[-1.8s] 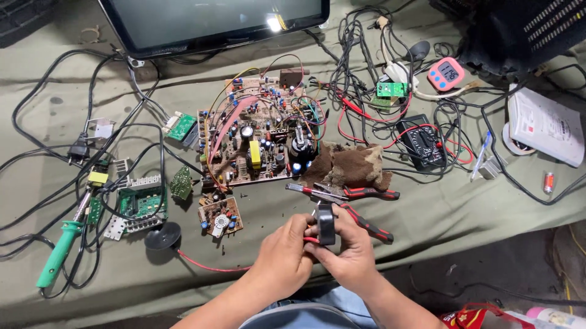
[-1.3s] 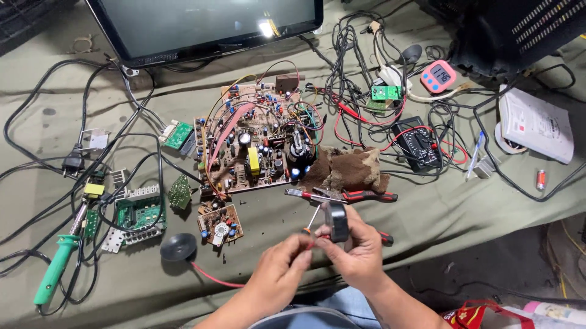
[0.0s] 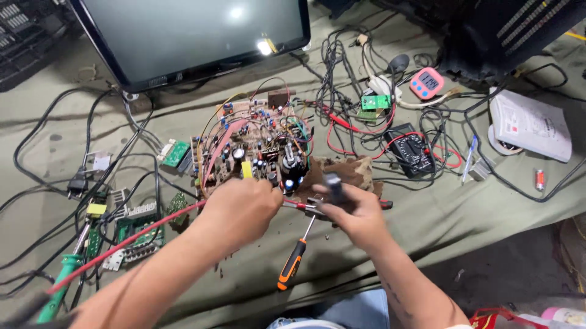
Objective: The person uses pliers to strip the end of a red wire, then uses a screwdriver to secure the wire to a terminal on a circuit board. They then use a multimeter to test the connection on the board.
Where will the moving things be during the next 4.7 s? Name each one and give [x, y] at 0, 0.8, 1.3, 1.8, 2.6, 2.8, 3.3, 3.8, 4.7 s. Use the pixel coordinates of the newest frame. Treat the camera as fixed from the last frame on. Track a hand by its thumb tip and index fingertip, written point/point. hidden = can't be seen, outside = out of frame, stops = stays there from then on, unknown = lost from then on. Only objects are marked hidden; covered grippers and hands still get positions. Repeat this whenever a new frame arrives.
black electrical tape roll: [334, 189] [314, 139] [310, 142] [320, 144] [316, 159] [316, 158] [322, 154] [319, 155] [311, 187]
red wire with black suction cap: [142, 233] [224, 162] [252, 203] [295, 209] [211, 155] [217, 159] [212, 149] [210, 143] [333, 147]
left hand: [264, 206]/[266, 205] [321, 178]/[322, 172] [302, 156]/[307, 153] [298, 140]/[304, 135] [300, 138]/[307, 133] [302, 139]/[308, 134] [305, 145]/[307, 142] [303, 145]/[306, 142] [298, 194]/[301, 191]
right hand: [320, 207]/[320, 188] [303, 153]/[307, 155] [300, 154]/[301, 151] [316, 155]/[313, 151] [318, 172]/[315, 165] [316, 173]/[313, 163] [314, 159]/[318, 159] [317, 167]/[317, 160] [306, 206]/[308, 198]

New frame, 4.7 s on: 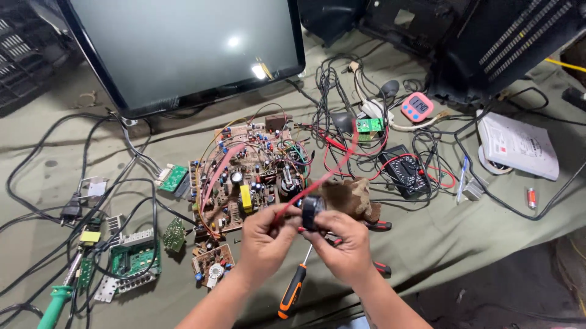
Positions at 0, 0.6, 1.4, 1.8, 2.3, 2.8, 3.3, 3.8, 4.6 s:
black electrical tape roll: [311, 212] [317, 237] [327, 228] [311, 249] [333, 258] [329, 256] [336, 262] [331, 251] [330, 263]
red wire with black suction cap: [331, 173] [376, 275] [382, 282] [325, 192] [322, 183] [336, 202] [335, 199] [325, 190] [354, 217]
left hand: [298, 220]/[301, 217] [298, 248]/[306, 240] [303, 265]/[308, 263] [295, 241]/[293, 247] [300, 256]/[301, 237] [314, 267]/[311, 244] [295, 246]/[299, 243] [317, 276]/[310, 246] [310, 256]/[312, 254]
right hand: [306, 232]/[308, 223] [308, 261]/[308, 248] [323, 248]/[326, 238] [307, 267]/[317, 254] [337, 249]/[329, 234] [330, 245]/[322, 233] [333, 252]/[320, 240] [333, 245]/[324, 231] [332, 254]/[315, 241]

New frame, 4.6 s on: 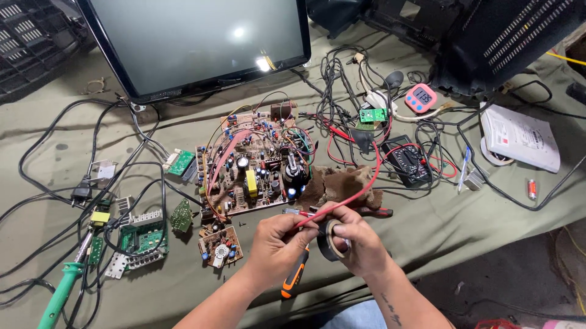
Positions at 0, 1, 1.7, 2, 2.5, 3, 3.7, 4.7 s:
black electrical tape roll: [333, 239] [347, 197] [323, 179] [320, 180] [318, 180] stops
red wire with black suction cap: [357, 195] [260, 99] [310, 97] [333, 102] [353, 106] [377, 149] [363, 117] [359, 112]
left hand: [314, 231]/[316, 230] [296, 167]/[306, 167] [305, 151]/[310, 149] [307, 152]/[311, 149] [306, 153]/[312, 150] [300, 161]/[306, 158] stops
right hand: [335, 230]/[319, 219] [335, 185]/[334, 184] [315, 168]/[314, 166] [310, 168]/[310, 166] [307, 167]/[307, 167] stops

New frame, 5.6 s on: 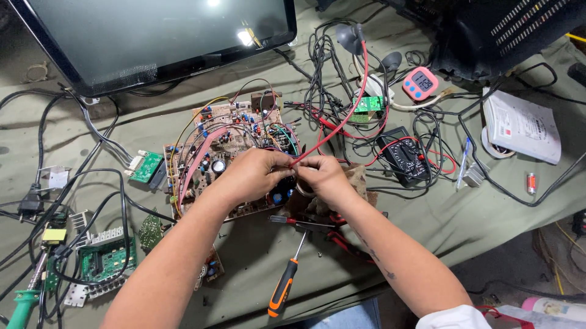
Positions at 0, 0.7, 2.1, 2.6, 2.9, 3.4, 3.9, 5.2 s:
black electrical tape roll: [305, 186] [305, 186] [305, 185] [305, 185] [305, 185] [305, 187] [300, 194] [275, 209]
red wire with black suction cap: [354, 108] [369, 129] [363, 110] [363, 111] [362, 110] [351, 110] [324, 100] [334, 97]
right hand: [295, 170]/[293, 169] [291, 169]/[289, 168] [293, 168]/[291, 167] [296, 168]/[292, 166] [295, 170]/[292, 168] [295, 171]/[293, 171] [300, 181]/[296, 174] [276, 199]/[272, 200]

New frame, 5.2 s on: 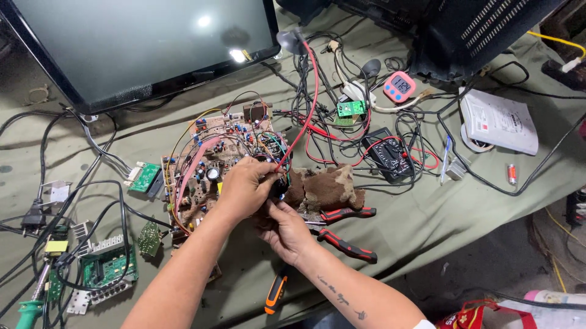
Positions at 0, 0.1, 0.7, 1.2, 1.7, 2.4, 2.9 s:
black electrical tape roll: [266, 210] [267, 211] [262, 217] [261, 195] [260, 170] [262, 168] [267, 161]
red wire with black suction cap: [314, 102] [310, 107] [312, 106] [310, 103] [320, 104] [326, 107] [313, 103]
right hand: [267, 201]/[264, 202] [268, 199]/[264, 201] [253, 204]/[256, 201] [251, 207]/[249, 208] [269, 204]/[269, 202] [295, 179]/[269, 175] [290, 175]/[282, 169]

